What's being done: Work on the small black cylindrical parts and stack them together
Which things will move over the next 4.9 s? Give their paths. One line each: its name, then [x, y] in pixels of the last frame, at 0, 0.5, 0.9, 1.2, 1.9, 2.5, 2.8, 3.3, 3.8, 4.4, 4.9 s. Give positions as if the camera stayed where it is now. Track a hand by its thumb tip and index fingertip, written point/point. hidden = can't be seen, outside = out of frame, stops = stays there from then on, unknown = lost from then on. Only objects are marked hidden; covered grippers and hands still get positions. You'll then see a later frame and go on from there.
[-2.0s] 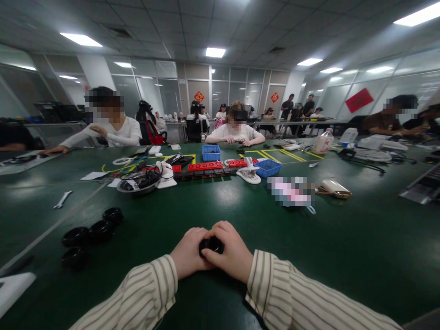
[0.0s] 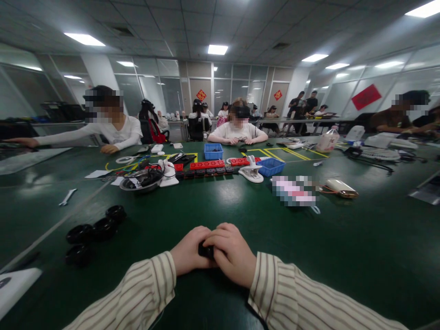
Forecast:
black plastic ring nut: [206, 248] [215, 243] [211, 249] [206, 251] [207, 251] [213, 247] [213, 247] [211, 251] [212, 245] [212, 244] [206, 257]
left hand: [216, 262]/[214, 250] [217, 273]/[217, 230] [212, 259]/[212, 247] [210, 265]/[214, 250] [212, 265]/[215, 249] [219, 275]/[217, 241] [214, 264]/[214, 247] [213, 270]/[218, 240] [214, 265]/[216, 244] [217, 264]/[218, 238] [207, 271]/[207, 257]
right hand: [215, 248]/[202, 250] [211, 245]/[210, 230] [213, 253]/[205, 249] [214, 257]/[201, 259] [213, 258]/[202, 255] [207, 255]/[210, 238] [211, 253]/[206, 242] [208, 266]/[199, 246] [210, 253]/[209, 242] [209, 253]/[209, 231] [206, 264]/[197, 256]

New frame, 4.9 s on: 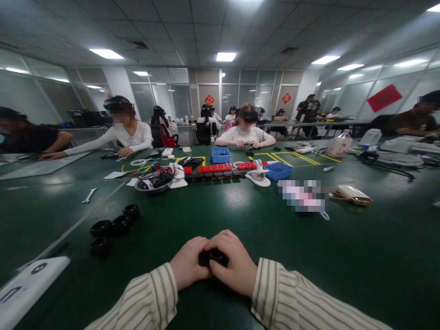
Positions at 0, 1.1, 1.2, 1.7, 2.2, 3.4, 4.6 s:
left hand: [214, 270]/[215, 257] [215, 273]/[215, 264] [214, 274]/[216, 260] [217, 272]/[215, 257] [218, 278]/[222, 251] [219, 278]/[215, 254] [216, 271]/[216, 260]
right hand: [214, 262]/[206, 254] [221, 266]/[205, 271] [218, 268]/[203, 263] [211, 265]/[210, 253] [215, 266]/[204, 253] [209, 263]/[212, 247] [218, 263]/[211, 261]

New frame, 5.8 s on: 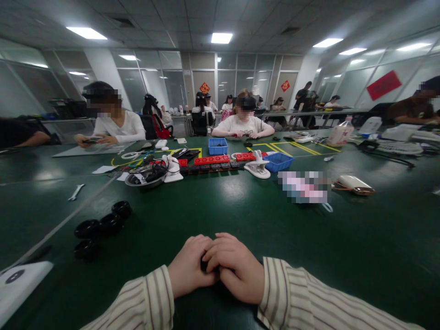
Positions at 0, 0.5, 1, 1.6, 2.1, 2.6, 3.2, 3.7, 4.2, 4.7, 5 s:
black plastic ring nut: [208, 265] [217, 255] [210, 267] [215, 257] [213, 267] [218, 258] [217, 254] [215, 258] [214, 262] [215, 252] [214, 260]
left hand: [215, 270]/[213, 262] [222, 270]/[215, 255] [214, 273]/[216, 260] [220, 269]/[217, 253] [215, 273]/[216, 262] [223, 281]/[222, 245] [227, 279]/[222, 244] [224, 276]/[219, 253] [217, 273]/[221, 248] [220, 264]/[217, 250] [215, 272]/[218, 256]
right hand: [223, 271]/[209, 279] [207, 265]/[211, 250] [223, 276]/[208, 281] [206, 272]/[206, 248] [220, 278]/[203, 274] [216, 265]/[206, 246] [203, 272]/[207, 241] [205, 270]/[206, 251] [216, 275]/[200, 253] [207, 266]/[209, 244] [219, 271]/[205, 254]

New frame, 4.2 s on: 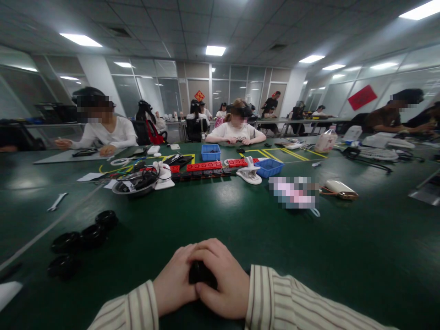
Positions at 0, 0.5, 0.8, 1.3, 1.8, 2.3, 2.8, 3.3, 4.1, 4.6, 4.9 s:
black plastic ring nut: [203, 273] [204, 262] [203, 270] [204, 267] [220, 232] [218, 234] [212, 240] [212, 240] [212, 240] [212, 240] [230, 246]
black threaded cylindrical body: hidden [201, 269] [200, 270] [199, 274] [202, 269] [205, 268] [205, 268] [232, 265] [277, 219] [277, 228] [278, 241]
left hand: [206, 284]/[211, 257] [209, 275]/[207, 259] [204, 284]/[207, 266] [209, 289]/[210, 258] [209, 288]/[208, 262] [212, 299]/[209, 248] [207, 294]/[203, 240] [205, 309]/[202, 231] [205, 305]/[201, 231] [206, 304]/[200, 231] [206, 293]/[199, 230]
right hand: [203, 287]/[187, 264] [195, 277]/[198, 254] [207, 283]/[192, 265] [192, 287]/[194, 255] [213, 238]/[209, 222] [219, 242]/[214, 230] [212, 251]/[208, 239] [230, 271]/[221, 256] [271, 218]/[271, 215] [251, 226]/[252, 216] [200, 249]/[199, 234]

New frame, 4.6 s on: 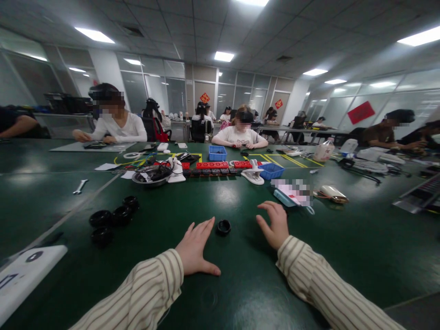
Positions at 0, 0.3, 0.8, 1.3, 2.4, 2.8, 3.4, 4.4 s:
black plastic ring nut: [223, 227] [237, 232] [263, 241] [309, 201] [298, 220] [297, 213] hidden [295, 220]
black threaded cylindrical body: [281, 213] [284, 214] [284, 214] [284, 214] [284, 214] [284, 214] [284, 214] [291, 221]
left hand: [219, 273]/[213, 218] [219, 265]/[212, 217] [221, 256]/[212, 217] [221, 252]/[212, 217] [221, 250]/[213, 217] [220, 251]/[213, 219] [220, 251]/[215, 221] [220, 252]/[217, 228]
right hand: [258, 214]/[258, 207] [214, 232]/[213, 220] [264, 248]/[258, 236] [303, 197]/[313, 193] [298, 223]/[305, 229] [297, 219]/[300, 218] [284, 202]/[289, 206] [290, 222]/[293, 227]

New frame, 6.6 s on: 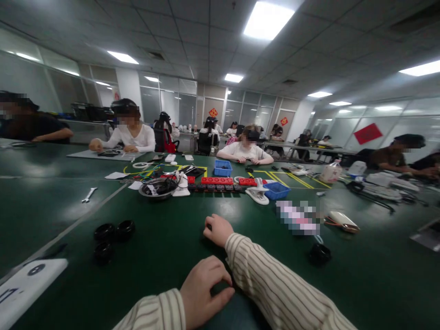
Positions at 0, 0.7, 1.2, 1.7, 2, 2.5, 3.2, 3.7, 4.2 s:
black cylindrical fitting with nut: [208, 226] [213, 269] [217, 276] [207, 289] [220, 280] [216, 294] [219, 289] [221, 298] [220, 287]
right hand: [205, 230]/[206, 229] [207, 272]/[210, 269] [209, 281]/[219, 272] [218, 304]/[209, 305] [215, 283]/[218, 267] [227, 300]/[214, 299] [213, 300]/[216, 281] [221, 301]/[209, 289] [213, 293]/[216, 273]

